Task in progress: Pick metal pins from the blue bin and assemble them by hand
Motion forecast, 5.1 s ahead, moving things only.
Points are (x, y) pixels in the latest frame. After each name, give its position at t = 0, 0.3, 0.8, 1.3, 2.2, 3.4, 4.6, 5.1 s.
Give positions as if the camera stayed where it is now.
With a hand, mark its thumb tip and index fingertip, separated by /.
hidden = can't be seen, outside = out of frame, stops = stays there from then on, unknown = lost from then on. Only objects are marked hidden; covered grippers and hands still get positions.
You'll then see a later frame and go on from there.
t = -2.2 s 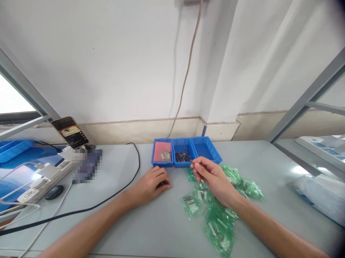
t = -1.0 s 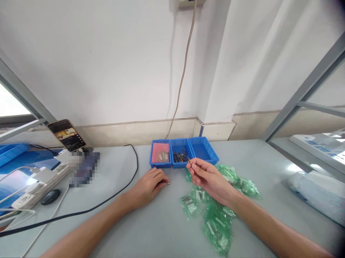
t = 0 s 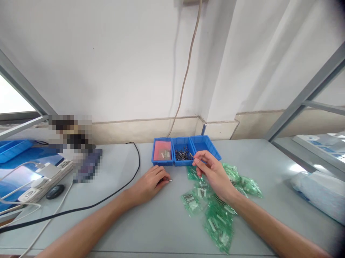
small metal pin: (171, 181) (170, 180) (172, 178) (173, 180) hidden (194, 164) (191, 161) (191, 157)
bunch of metal pins: hidden hidden hidden (155, 202) (152, 189) (166, 181) (162, 183) (170, 182)
left hand: (167, 180)/(169, 182) (167, 179)/(169, 181) (167, 179)/(171, 177) (168, 181)/(172, 180) (157, 206)/(158, 175) (174, 183)/(171, 183) (169, 186)/(170, 183) (174, 182)/(176, 184)
right hand: (195, 158)/(195, 159) (194, 158)/(190, 154) (181, 188)/(171, 185) (181, 187)/(171, 187) (189, 168)/(194, 171) (197, 158)/(199, 161) (195, 159)/(190, 161) (195, 159)/(190, 158)

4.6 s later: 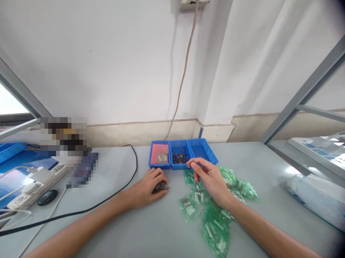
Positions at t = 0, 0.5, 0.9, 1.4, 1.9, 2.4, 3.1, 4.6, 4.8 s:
small metal pin: (189, 165) (189, 160) (196, 159) (187, 169) (187, 165) (187, 165) (187, 167) (190, 167) (191, 165)
bunch of metal pins: (159, 187) (167, 186) stops
right hand: (192, 162)/(188, 164) (193, 162)/(187, 162) (198, 158)/(195, 162) (188, 169)/(191, 172) (189, 166)/(187, 172) (189, 165)/(186, 170) (188, 167)/(188, 171) (192, 168)/(190, 170) (194, 166)/(190, 168)

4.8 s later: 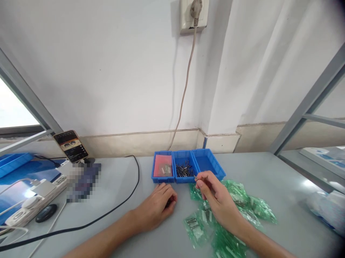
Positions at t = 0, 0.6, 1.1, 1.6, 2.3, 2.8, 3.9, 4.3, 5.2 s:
right hand: (199, 180)/(196, 182) (196, 180)/(197, 184) (198, 176)/(196, 183) (197, 175)/(196, 180) (196, 177)/(194, 183) (197, 175)/(194, 180) (194, 179)/(190, 179) (185, 205)/(183, 211) (185, 209)/(180, 211)

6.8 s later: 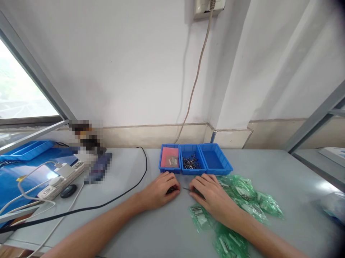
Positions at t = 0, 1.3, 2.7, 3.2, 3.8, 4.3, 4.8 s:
small metal pin: (186, 188) hidden hidden (197, 176) (197, 173) (196, 176) (198, 173)
right hand: (192, 191)/(193, 193) (194, 184)/(189, 185) (198, 181)/(192, 179) (200, 174)/(198, 180) (200, 174)/(198, 181) (196, 178)/(202, 182) (201, 172)/(197, 178)

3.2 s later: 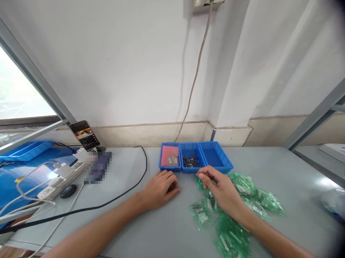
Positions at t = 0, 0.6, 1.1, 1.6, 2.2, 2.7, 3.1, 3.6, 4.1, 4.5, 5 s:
small metal pin: (197, 174) (197, 171) (196, 174) (199, 172) (199, 172) (196, 175) (196, 174) (200, 170) (203, 167) (203, 169) (200, 174)
right hand: (200, 173)/(198, 178) (201, 172)/(198, 180) (197, 176)/(203, 181) (202, 170)/(198, 177) (199, 173)/(200, 176) (199, 177)/(200, 179) (198, 176)/(202, 180) (202, 169)/(199, 177) (204, 167)/(201, 172) (202, 170)/(206, 174) (199, 174)/(207, 179)

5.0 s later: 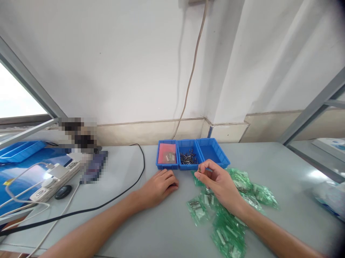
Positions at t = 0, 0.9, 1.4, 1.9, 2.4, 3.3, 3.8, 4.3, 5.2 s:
small metal pin: (197, 171) (198, 171) (198, 168) (198, 166) (198, 164) (197, 166) (198, 162) (203, 162) (203, 163)
right hand: (196, 171)/(204, 175) (196, 172)/(201, 176) (197, 169)/(195, 174) (198, 167)/(193, 171) (199, 166)/(194, 168) (197, 170)/(202, 172) (201, 164)/(198, 167) (204, 162)/(201, 165) (203, 162)/(203, 167)

